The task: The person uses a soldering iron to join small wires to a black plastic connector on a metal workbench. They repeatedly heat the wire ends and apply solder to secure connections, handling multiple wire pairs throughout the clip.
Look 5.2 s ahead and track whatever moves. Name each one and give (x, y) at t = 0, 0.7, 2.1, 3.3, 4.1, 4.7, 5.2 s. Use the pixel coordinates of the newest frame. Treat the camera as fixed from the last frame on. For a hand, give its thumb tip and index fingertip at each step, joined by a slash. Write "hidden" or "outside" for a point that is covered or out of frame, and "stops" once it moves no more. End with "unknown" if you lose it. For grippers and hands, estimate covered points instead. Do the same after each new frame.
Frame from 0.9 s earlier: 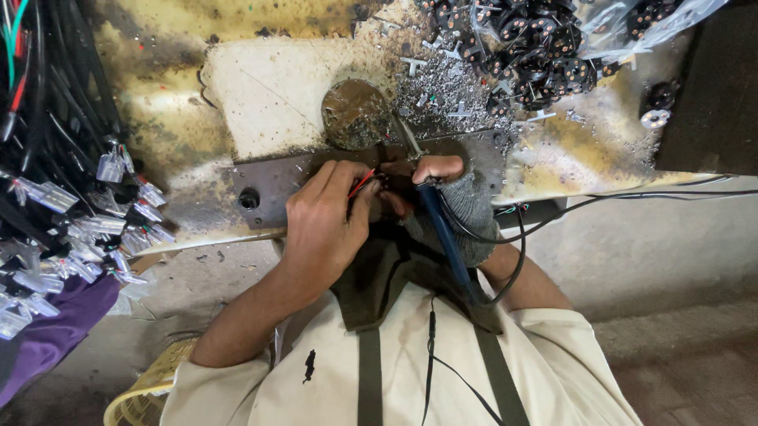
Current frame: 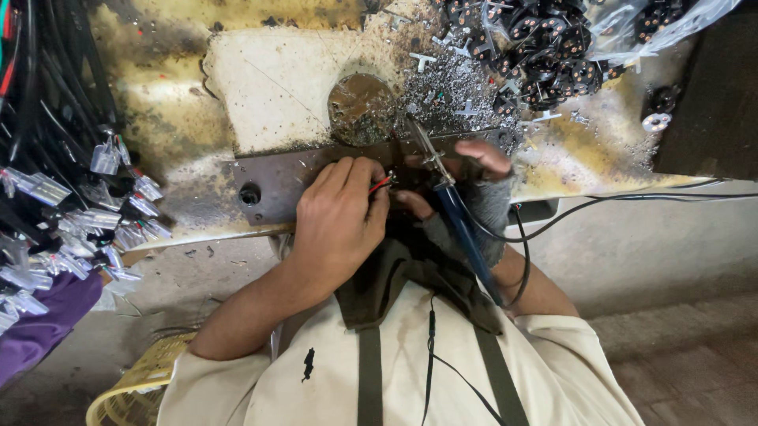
blue-handled soldering iron: (455, 211) (474, 253) (503, 96) (473, 197) (462, 211) (453, 213) (452, 214)
right hand: (413, 190)/(453, 164) (442, 209)/(450, 214) (486, 50)/(505, 33) (428, 168)/(470, 146) (410, 181)/(454, 161) (406, 178)/(445, 165) (403, 175)/(444, 160)

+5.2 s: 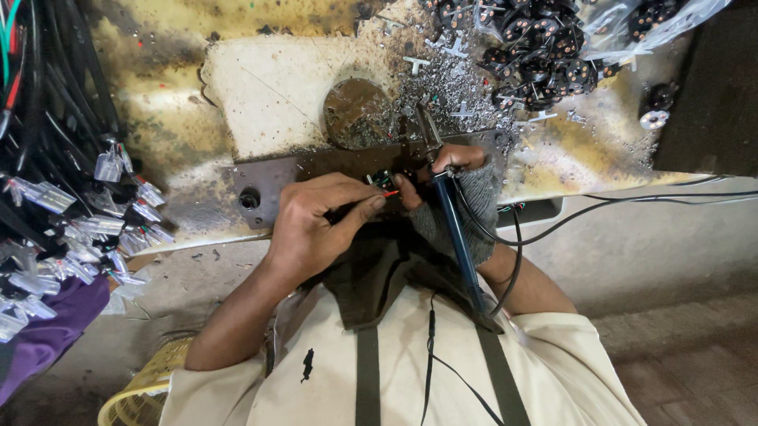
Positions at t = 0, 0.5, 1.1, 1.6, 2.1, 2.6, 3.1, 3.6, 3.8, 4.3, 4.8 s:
blue-handled soldering iron: (451, 215) (451, 217) (443, 222) (446, 233) (438, 228) (449, 226) (460, 227) (463, 227) (450, 222) (476, 248) (475, 251)
cable with red and green wires: (377, 194) (374, 182) (381, 185) (375, 189) (369, 193) (376, 183) (382, 182) stops
round black plastic connector: (411, 173) (457, 127) stops
left hand: (377, 204)/(376, 195) (379, 186)/(377, 182) (369, 198)/(369, 190) (385, 196)/(377, 189) (382, 199)/(370, 167) (377, 190)/(375, 178) (380, 192)/(374, 177) (381, 192)/(373, 180) (373, 194)/(374, 178) (379, 186)/(368, 182) (377, 184)/(368, 183)
right hand: (402, 177)/(442, 162) (398, 193)/(434, 174) (410, 202)/(405, 189) (408, 201)/(434, 178) (401, 200)/(386, 219) (406, 198)/(431, 181) (420, 202)/(452, 176) (417, 200)/(428, 176) (400, 199)/(432, 183) (436, 202)/(454, 191) (439, 221)/(454, 211)

